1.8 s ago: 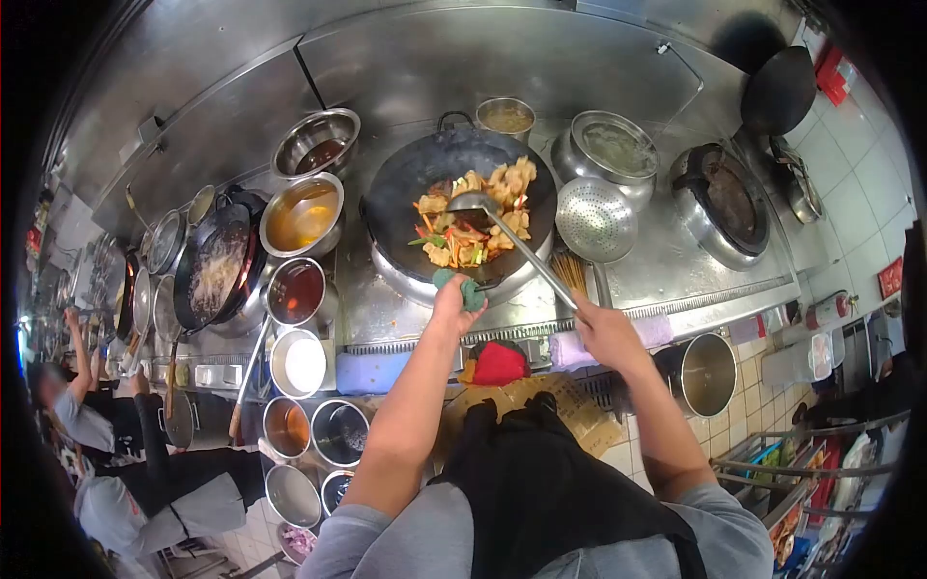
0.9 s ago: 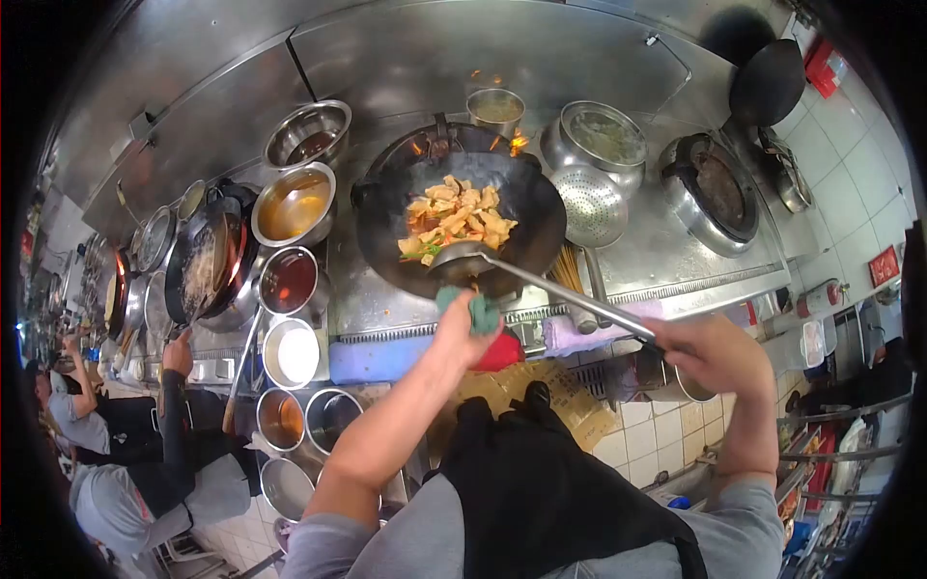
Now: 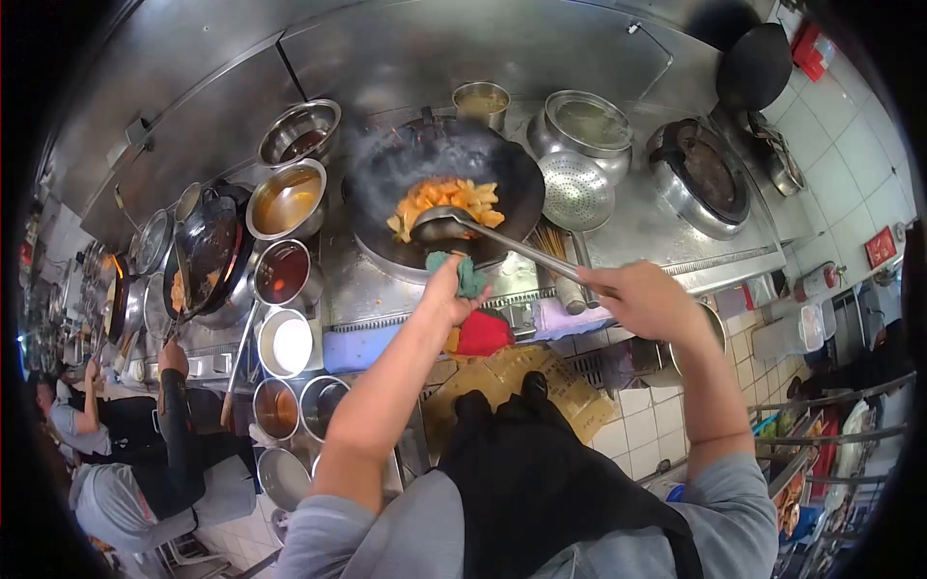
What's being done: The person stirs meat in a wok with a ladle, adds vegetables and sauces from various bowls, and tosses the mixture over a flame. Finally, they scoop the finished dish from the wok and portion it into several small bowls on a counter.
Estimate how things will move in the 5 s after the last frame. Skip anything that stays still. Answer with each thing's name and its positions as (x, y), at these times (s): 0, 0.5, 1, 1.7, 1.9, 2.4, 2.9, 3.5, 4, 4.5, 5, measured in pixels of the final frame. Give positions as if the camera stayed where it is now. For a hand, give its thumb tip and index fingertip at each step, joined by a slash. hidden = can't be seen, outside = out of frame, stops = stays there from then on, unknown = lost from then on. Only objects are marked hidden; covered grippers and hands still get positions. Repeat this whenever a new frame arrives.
black wok: (446, 200) (442, 189) (439, 183) (438, 181) (439, 177) (442, 197) (442, 189) stops
long-handled metal ladle: (519, 248) (529, 253) (497, 223) (495, 233) (514, 226) (504, 229) (537, 235) (483, 210) stops
green cloth: (458, 271) (453, 258) (461, 333) (446, 257) (443, 252) (457, 282) (449, 260) (422, 428) (463, 529) (465, 533) (426, 469)
stir-fried meat and vegetables: (445, 207) (437, 180) (422, 172) (425, 182) (438, 185) stops
left hand: (462, 260)/(470, 264) (457, 243)/(462, 248) (471, 328)/(476, 328) (447, 235)/(451, 244) (450, 239)/(451, 241) (464, 272)/(471, 277) (456, 244)/(461, 249) (436, 425)/(430, 417) (470, 519)/(471, 521) (470, 523)/(470, 519) (444, 477)/(435, 468)
right hand: (609, 295)/(586, 271) (617, 323)/(600, 289) (540, 286)/(535, 259) (561, 291)/(555, 260) (583, 314)/(577, 276) (593, 272)/(569, 243) (640, 299)/(623, 264) (431, 316)/(431, 307) (336, 262)/(338, 262) (334, 271)/(337, 272) (464, 192)/(478, 174)

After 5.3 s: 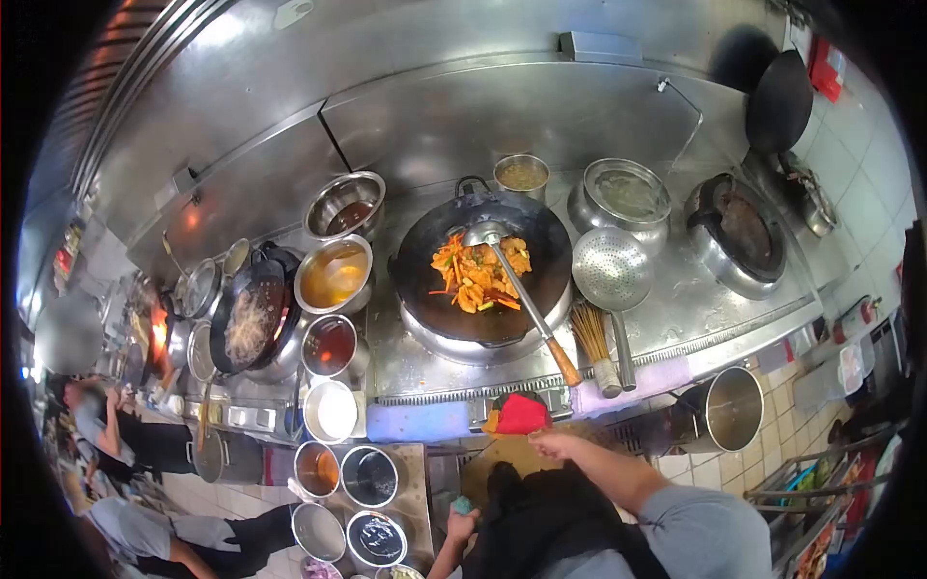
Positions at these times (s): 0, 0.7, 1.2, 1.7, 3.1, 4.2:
long-handled metal ladle: (524, 298) (524, 298) (487, 291) (530, 309) (565, 340) (568, 349)
green cloth: (462, 507) (475, 392) (483, 343) (482, 342) (494, 345) (500, 360)
stir-fried meat and vegetables: (479, 271) (479, 271) (480, 271) (480, 269) (484, 271) (488, 294)
left hand: (477, 511)/(465, 503) (471, 380)/(481, 382) (488, 329)/(490, 330) (487, 326)/(490, 331) (499, 335)/(501, 335) (500, 345)/(511, 351)
right hand: (519, 451)/(521, 449) (552, 365)/(564, 330) (521, 340)/(521, 320) (564, 368)/(562, 339) (648, 424)/(636, 382) (654, 396)/(629, 372)

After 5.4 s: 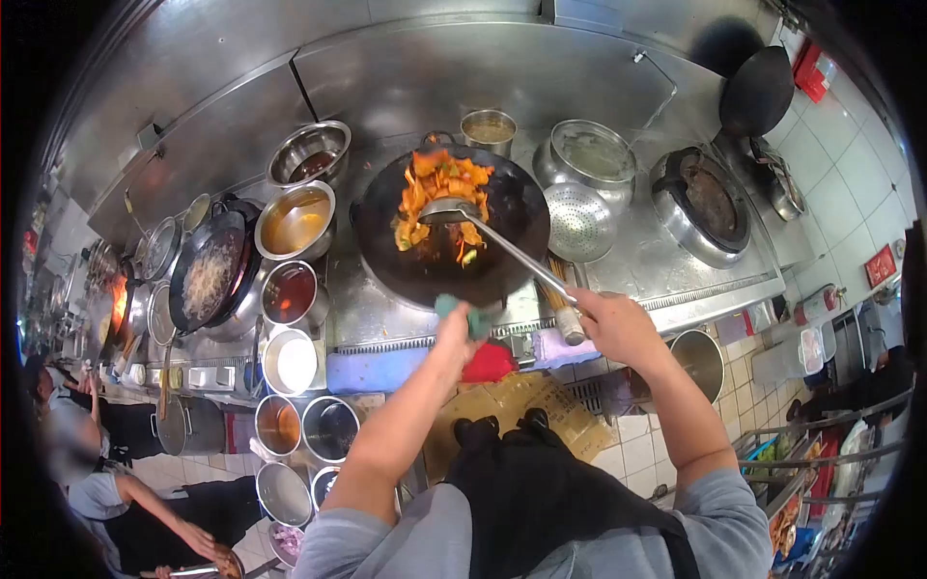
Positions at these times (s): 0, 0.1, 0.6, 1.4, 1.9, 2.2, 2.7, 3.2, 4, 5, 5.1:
long-handled metal ladle: (514, 253) (524, 268) (520, 308) (595, 221) (633, 185) (684, 208) (698, 200) (645, 139) (690, 208) (507, 265) (507, 249)
green cloth: (463, 314) (456, 293) (462, 361) (462, 478) (461, 478) (462, 479) hidden hidden (456, 446) (447, 283) (448, 282)
stir-fried meat and vegetables: (442, 197) (444, 222) (446, 213) (446, 213) (446, 213) (446, 213) (446, 213) (446, 213) (446, 213) (447, 219) (454, 217)
left hand: (471, 302)/(472, 304) (463, 283)/(464, 285) (472, 355)/(477, 357) (478, 477)/(467, 473) (481, 472)/(471, 471) (480, 467)/(472, 466) (484, 457)/(477, 457) (483, 447)/(478, 449) (466, 445)/(464, 443) (451, 265)/(456, 271) (452, 267)/(456, 271)
right hand: (589, 317)/(573, 290) (599, 336)/(586, 310) (563, 385)/(572, 377) (628, 307)/(628, 294) (646, 198)/(636, 196) (702, 246)/(689, 240) (704, 248)/(706, 237) (667, 136)/(672, 142) (685, 261)/(688, 249) (564, 320)/(556, 287) (547, 309)/(544, 278)

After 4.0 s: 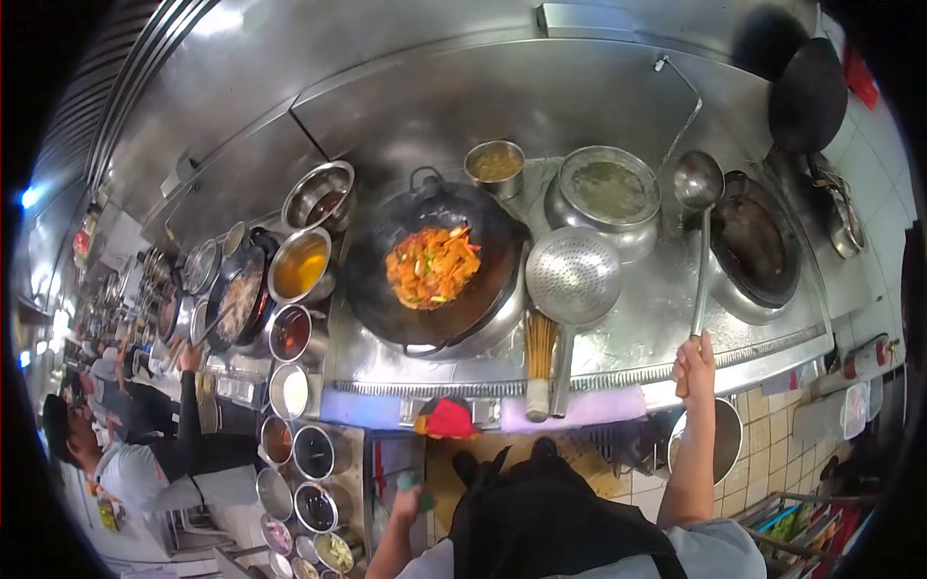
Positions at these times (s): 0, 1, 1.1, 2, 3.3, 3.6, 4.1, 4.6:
black wok: (433, 265) (432, 265) (434, 263) (425, 290) (426, 284) (423, 281) (427, 275) (429, 266)
long-handled metal ladle: (702, 271) (442, 347) (449, 327) (434, 375) (420, 389) (418, 383) (424, 375) (448, 324)
green cloth: (414, 489) (408, 347) (411, 345) (407, 370) (410, 376) (403, 367) (410, 359) (410, 349)
stir-fried meat and vegetables: (433, 266) (433, 271) (442, 268) (424, 298) (419, 282) (422, 298) (414, 277) (421, 255)
left hand: (423, 491)/(424, 488) (411, 331)/(418, 337) (414, 332)/(419, 336) (413, 361)/(419, 365) (419, 369)/(422, 368) (407, 358)/(414, 362) (416, 351)/(419, 352) (417, 337)/(418, 339)
right hand: (683, 343)/(694, 324) (489, 414)/(488, 378) (482, 396)/(486, 362) (514, 441)/(490, 400) (500, 468)/(480, 424) (497, 454)/(480, 420) (499, 457)/(488, 420) (490, 396)/(490, 363)

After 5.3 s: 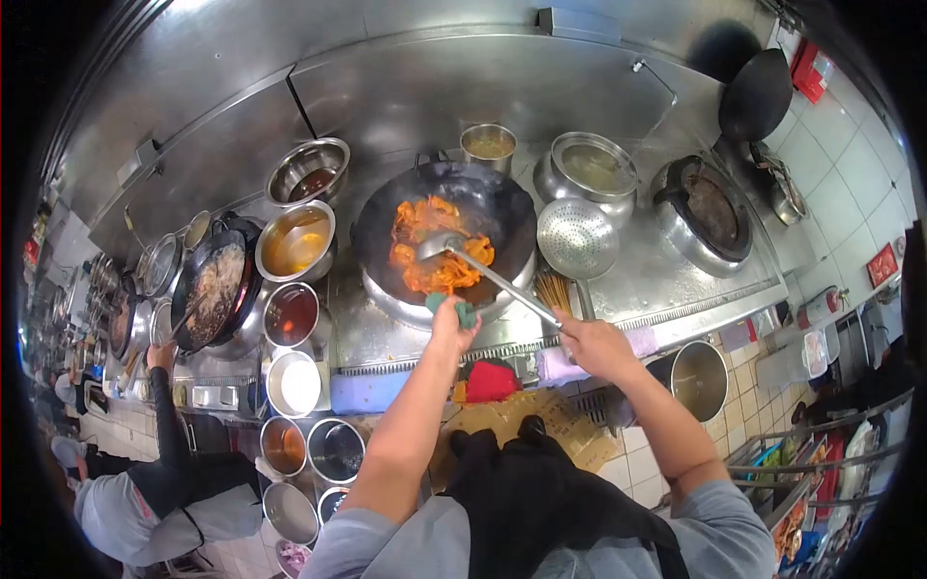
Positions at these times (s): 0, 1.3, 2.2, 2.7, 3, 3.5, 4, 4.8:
black wok: (446, 236) (455, 249) (456, 257) (460, 268) (456, 260) (453, 249) (468, 264) (463, 259)
long-handled metal ladle: (501, 282) (523, 293) (509, 273) (552, 320) (511, 277) (573, 254) (556, 321) (517, 343)
green cloth: (453, 308) (466, 326) (473, 361) (469, 336) (475, 364) (475, 326) (465, 349) (457, 352)
stir-fried meat and vegetables: (439, 245) (455, 254) (447, 214) (455, 277) (441, 214) (442, 252) (470, 276) (459, 260)
left hand: (461, 294)/(461, 297) (474, 318)/(477, 320) (483, 352)/(486, 349) (474, 320)/(479, 323) (485, 352)/(487, 353) (484, 320)/(485, 323) (472, 337)/(473, 338) (469, 344)/(472, 344)
right hand: (566, 340)/(560, 310) (596, 337)/(577, 314) (580, 327)/(565, 307) (652, 361)/(631, 342) (585, 332)/(569, 313) (625, 313)/(622, 291) (608, 337)/(608, 341) (549, 440)/(539, 421)

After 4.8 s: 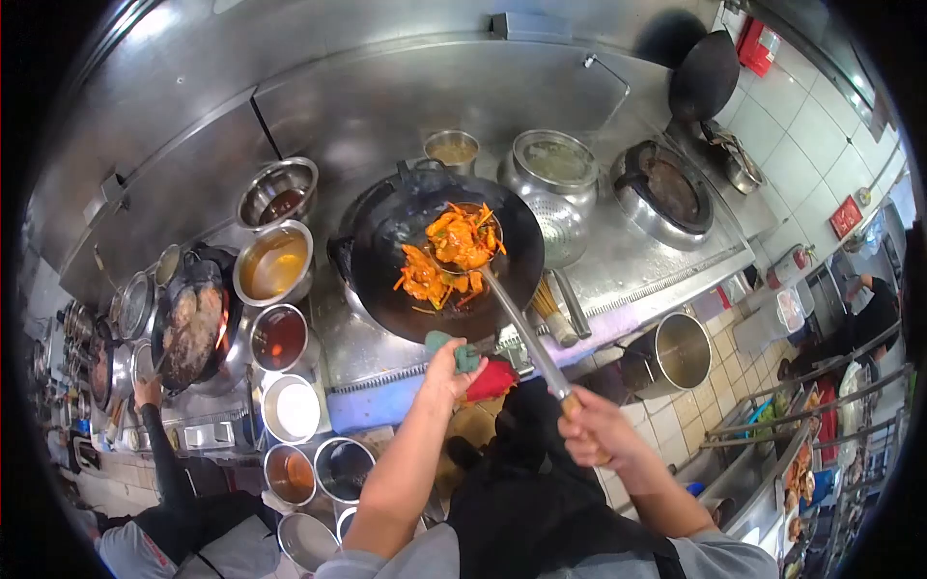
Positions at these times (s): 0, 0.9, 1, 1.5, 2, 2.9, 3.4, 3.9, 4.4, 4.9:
black wok: (449, 259) (520, 309) (560, 320) (711, 404) (718, 462) (711, 488) (705, 496) (705, 492) (716, 486) (692, 477)
long-handled metal ladle: (521, 326) (605, 406) (625, 411) (730, 507) outside outside outside outside (715, 547) (676, 513)
green cloth: (455, 350) (491, 409) (521, 423) (641, 459) (660, 464) (660, 483) (657, 489) (659, 489) (670, 485) (651, 478)
stir-fried meat and vegetables: (450, 258) (543, 317) (580, 320) (736, 421) (712, 466) (703, 491) (697, 499) (699, 493) (713, 484) (702, 459)
left hand: (465, 340)/(468, 340) (502, 401)/(504, 405) (534, 417)/(532, 418) (650, 457)/(645, 462) (666, 469)/(661, 474) (665, 490)/(657, 495) (662, 495)/(655, 500) (664, 493)/(659, 497) (675, 493)/(669, 492) (653, 488)/(650, 484)
right hand: (568, 411)/(554, 396) (640, 486)/(622, 469) (649, 497)/(634, 478) (709, 570)/(705, 552) outside outside outside outside outside/(684, 578) (657, 551)/(655, 539)

